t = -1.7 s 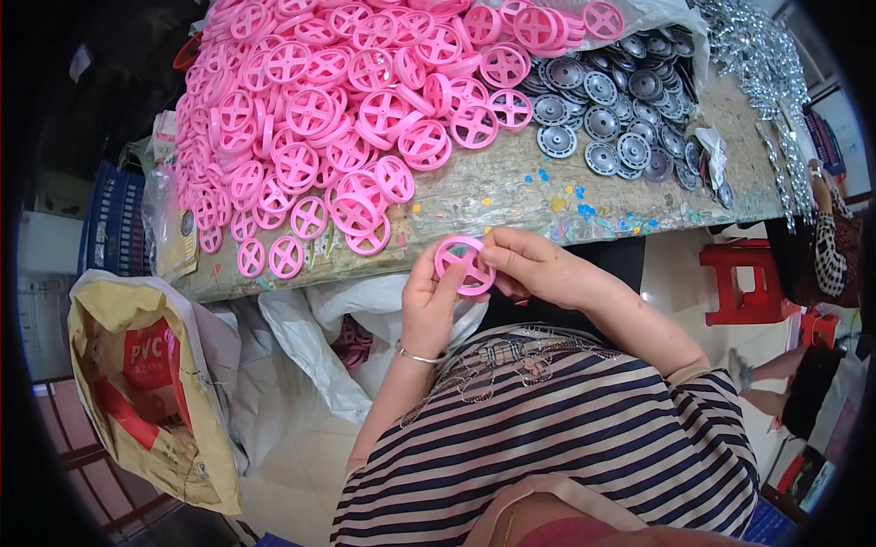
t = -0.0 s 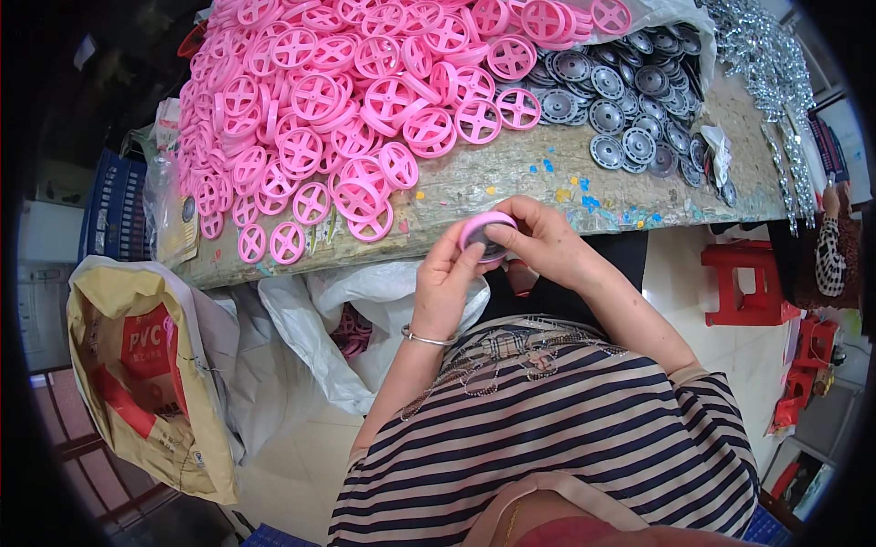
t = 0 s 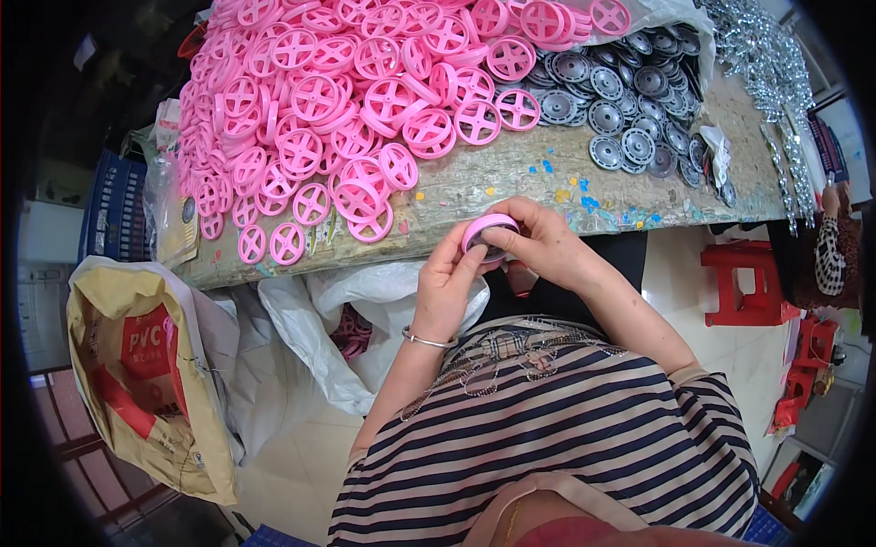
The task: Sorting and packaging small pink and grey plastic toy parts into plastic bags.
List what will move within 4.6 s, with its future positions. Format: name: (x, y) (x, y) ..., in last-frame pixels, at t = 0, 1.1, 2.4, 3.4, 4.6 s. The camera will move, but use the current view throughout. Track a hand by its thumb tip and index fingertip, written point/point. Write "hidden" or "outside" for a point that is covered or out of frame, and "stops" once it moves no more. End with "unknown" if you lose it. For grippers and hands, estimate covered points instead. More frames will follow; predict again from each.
pink plastic wheel: (490, 237) (353, 330) hidden hidden hidden
grey plastic hubcap: (490, 243) (359, 332) hidden hidden hidden
pink plastic wheel: (478, 122) (478, 122) (467, 245) (471, 246) (349, 325)
grey plastic hubcap: (605, 116) (605, 116) (595, 103) (471, 250) (352, 328)
left hand: (476, 248)/(475, 218) (346, 319)/(346, 308) (453, 249)/(460, 228) (461, 255)/(458, 223) (339, 314)/(340, 304)
right hand: (489, 235)/(487, 227) (474, 155)/(480, 105) (598, 109)/(612, 100) (478, 251)/(473, 237) (512, 138)/(522, 100)

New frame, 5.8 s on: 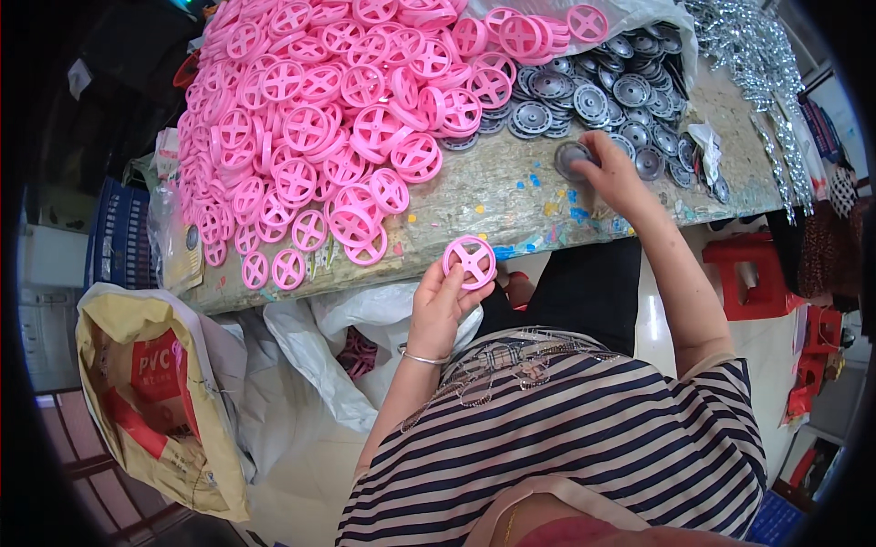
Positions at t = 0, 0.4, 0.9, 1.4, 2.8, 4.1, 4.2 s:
pink plastic wheel: (468, 263) (473, 259) (450, 279) (371, 367) hidden hidden hidden
grey plastic hubcap: (572, 160) (475, 260) (448, 280) hidden hidden hidden hidden
pink plastic wheel: (389, 190) (389, 190) (389, 190) (381, 189) (463, 242) (472, 251) (475, 255)
grey plastic hubcap: (620, 148) (620, 148) (620, 148) (620, 148) (620, 148) (473, 256) (476, 259)
left hand: (456, 264)/(467, 249) (466, 270)/(464, 242) (415, 278)/(427, 263) (343, 350)/(338, 341) (459, 250)/(457, 227) (460, 262)/(458, 233) (461, 264)/(460, 234)
right hand: (571, 168)/(579, 148) (483, 259)/(471, 225) (469, 257)/(465, 256) (388, 212)/(382, 170) (488, 264)/(475, 238) (476, 249)/(472, 208) (476, 250)/(469, 216)

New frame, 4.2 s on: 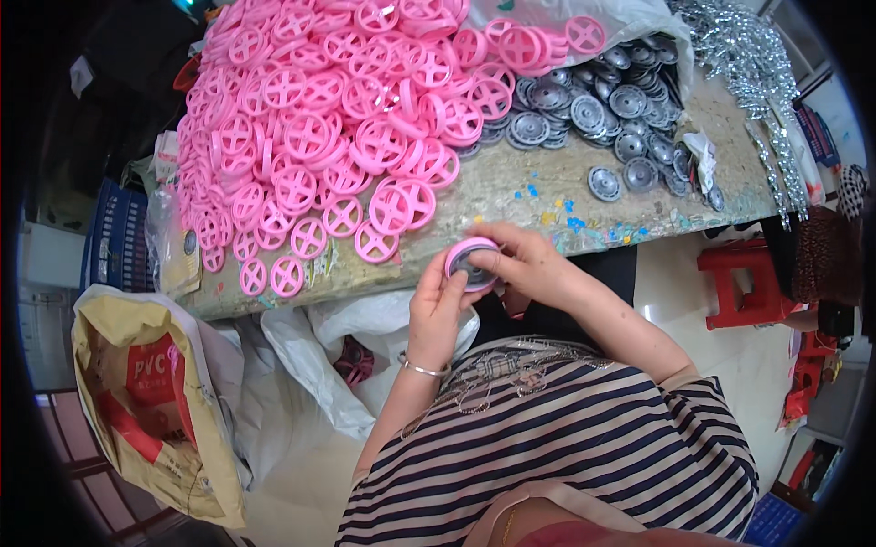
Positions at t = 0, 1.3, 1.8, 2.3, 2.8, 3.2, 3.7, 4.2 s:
pink plastic wheel: (438, 165) (436, 165) (464, 248) (463, 266) (465, 257) (467, 273) (352, 358) hidden
grey plastic hubcap: (528, 129) (528, 129) (528, 129) (528, 129) (470, 260) (469, 274) (353, 358) hidden
pink plastic wheel: (391, 209) (391, 209) (391, 209) (391, 209) (391, 209) (391, 209) (391, 209) (435, 209)
left hand: (459, 273)/(458, 244) (355, 339)/(349, 329) (449, 253)/(456, 234) (448, 269)/(455, 250) (463, 267)/(458, 238) (458, 275)/(460, 251) (331, 353)/(333, 345) (387, 295)/(382, 271)
right hand: (474, 258)/(467, 225) (444, 172)/(444, 156) (489, 252)/(486, 241) (529, 137)/(529, 121) (484, 257)/(474, 228) (477, 267)/(472, 259) (399, 245)/(379, 195) (435, 235)/(436, 174)

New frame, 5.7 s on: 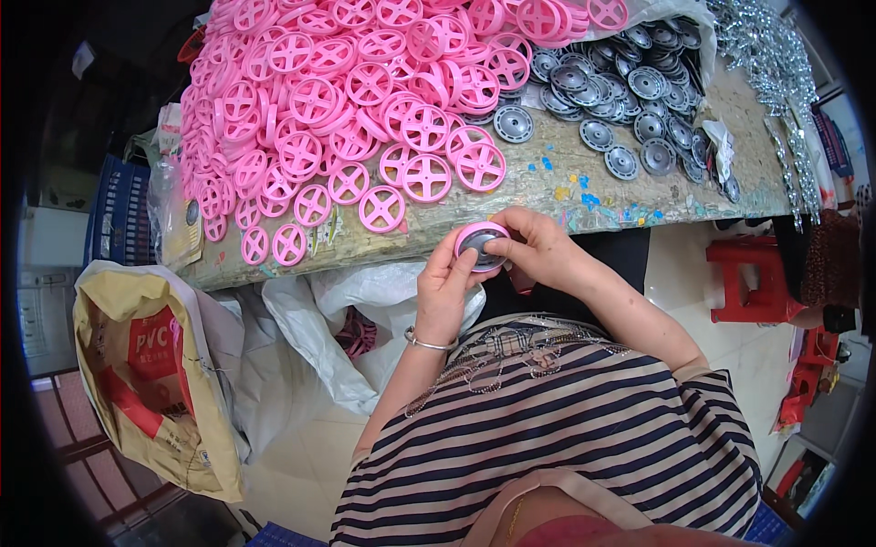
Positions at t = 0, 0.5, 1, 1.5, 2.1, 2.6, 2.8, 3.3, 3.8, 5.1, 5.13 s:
pink plastic wheel: (480, 248) (360, 334) hidden hidden hidden hidden hidden hidden hidden hidden hidden
grey plastic hubcap: (482, 250) (363, 335) hidden hidden hidden hidden hidden hidden hidden hidden hidden
pink plastic wheel: (480, 167) (476, 169) (461, 257) (467, 253) (472, 245) (407, 275) (340, 330) hidden hidden hidden hidden
grey plastic hubcap: (513, 123) (513, 123) (513, 123) (514, 125) (474, 249) (407, 276) (340, 330) hidden hidden hidden hidden
pink plastic wheel: (468, 145) (468, 145) (468, 145) (468, 145) (468, 145) (468, 145) (468, 145) (463, 241) (482, 251) (470, 257) (469, 257)
grey plastic hubcap: (621, 163) (621, 163) (621, 163) (621, 163) (621, 163) (621, 163) (621, 163) (621, 163) (618, 154) (469, 259) (468, 260)
left hand: (468, 251)/(471, 227) (344, 325)/(340, 316) (459, 258)/(429, 224) (458, 254)/(465, 239) (464, 257)/(464, 229) (423, 288)/(395, 261) (354, 329)/(330, 315) (434, 246)/(449, 227) (462, 249)/(468, 229) (476, 270)/(463, 233) (474, 268)/(463, 233)
right hand: (490, 245)/(487, 234) (475, 195)/(478, 134) (473, 257)/(464, 260) (514, 126)/(530, 108) (482, 245)/(474, 222) (479, 221)/(481, 195) (472, 172)/(476, 128) (485, 231)/(458, 196) (610, 158)/(616, 137) (475, 253)/(475, 245) (475, 250)/(473, 243)

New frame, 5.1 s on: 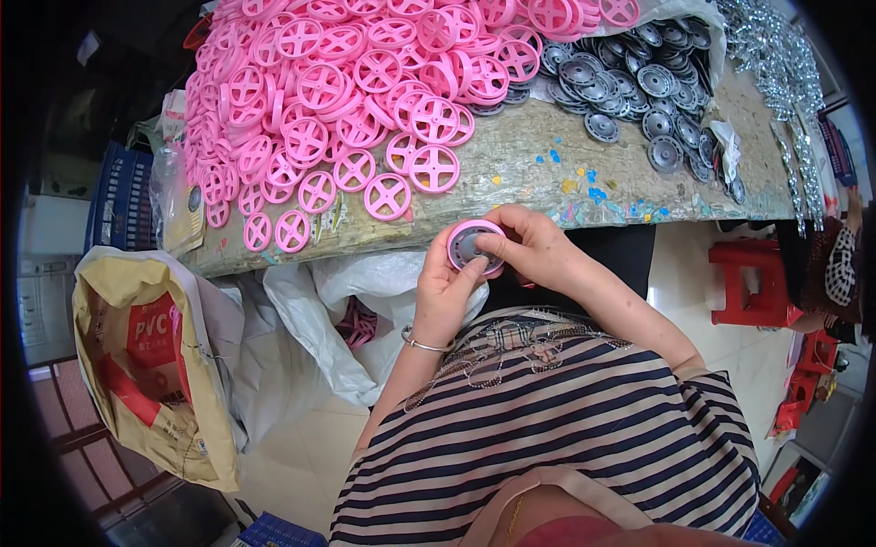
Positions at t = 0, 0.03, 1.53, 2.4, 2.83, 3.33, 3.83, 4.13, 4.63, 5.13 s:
pink plastic wheel: (434, 168) (434, 168) (480, 238) (472, 213) (478, 220) (482, 226) (336, 318) hidden hidden hidden
grey plastic hubcap: (601, 126) (601, 126) (600, 126) (474, 215) (480, 225) (483, 229) (336, 318) hidden hidden hidden
pink plastic wheel: (387, 197) (387, 197) (387, 197) (387, 197) (387, 197) (387, 197) (387, 197) (386, 196) (459, 238) (469, 250)
left hand: (480, 260)/(468, 223) (478, 259)/(468, 222) (474, 244)/(473, 229) (472, 233)/(457, 199) (466, 232)/(461, 208) (465, 230)/(468, 211) (316, 315)/(319, 302) (332, 310)/(332, 304) (445, 229)/(451, 210) (456, 236)/(464, 229)
right hand: (480, 244)/(480, 235) (480, 240)/(478, 234) (595, 134)/(603, 116) (490, 205)/(488, 186) (485, 222)/(482, 206) (486, 232)/(484, 215) (457, 213)/(449, 192) (396, 220)/(396, 201) (513, 157)/(516, 146) (565, 79)/(575, 63)

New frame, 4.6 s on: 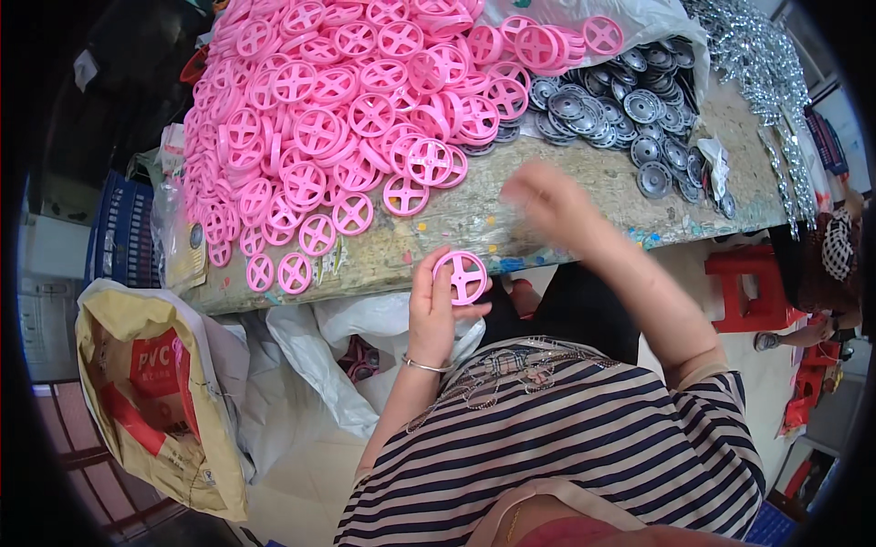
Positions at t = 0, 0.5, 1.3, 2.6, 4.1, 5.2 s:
grey plastic hubcap: hidden (557, 117) (471, 273) hidden hidden hidden
pink plastic wheel: (428, 161) (428, 161) (428, 161) (432, 257) (478, 276) hidden
pink plastic wheel: (452, 168) (452, 168) (452, 168) (452, 168) (452, 168) (448, 260)
left hand: (446, 268)/(452, 249) (457, 274)/(464, 266) (458, 274)/(459, 250) (402, 287)/(399, 263) (471, 286)/(465, 256) (423, 281)/(407, 259)
right hand: (510, 196)/(512, 185) (559, 112)/(568, 95) (477, 274)/(476, 258) (440, 286)/(424, 231) (480, 276)/(481, 263) (469, 247)/(474, 260)

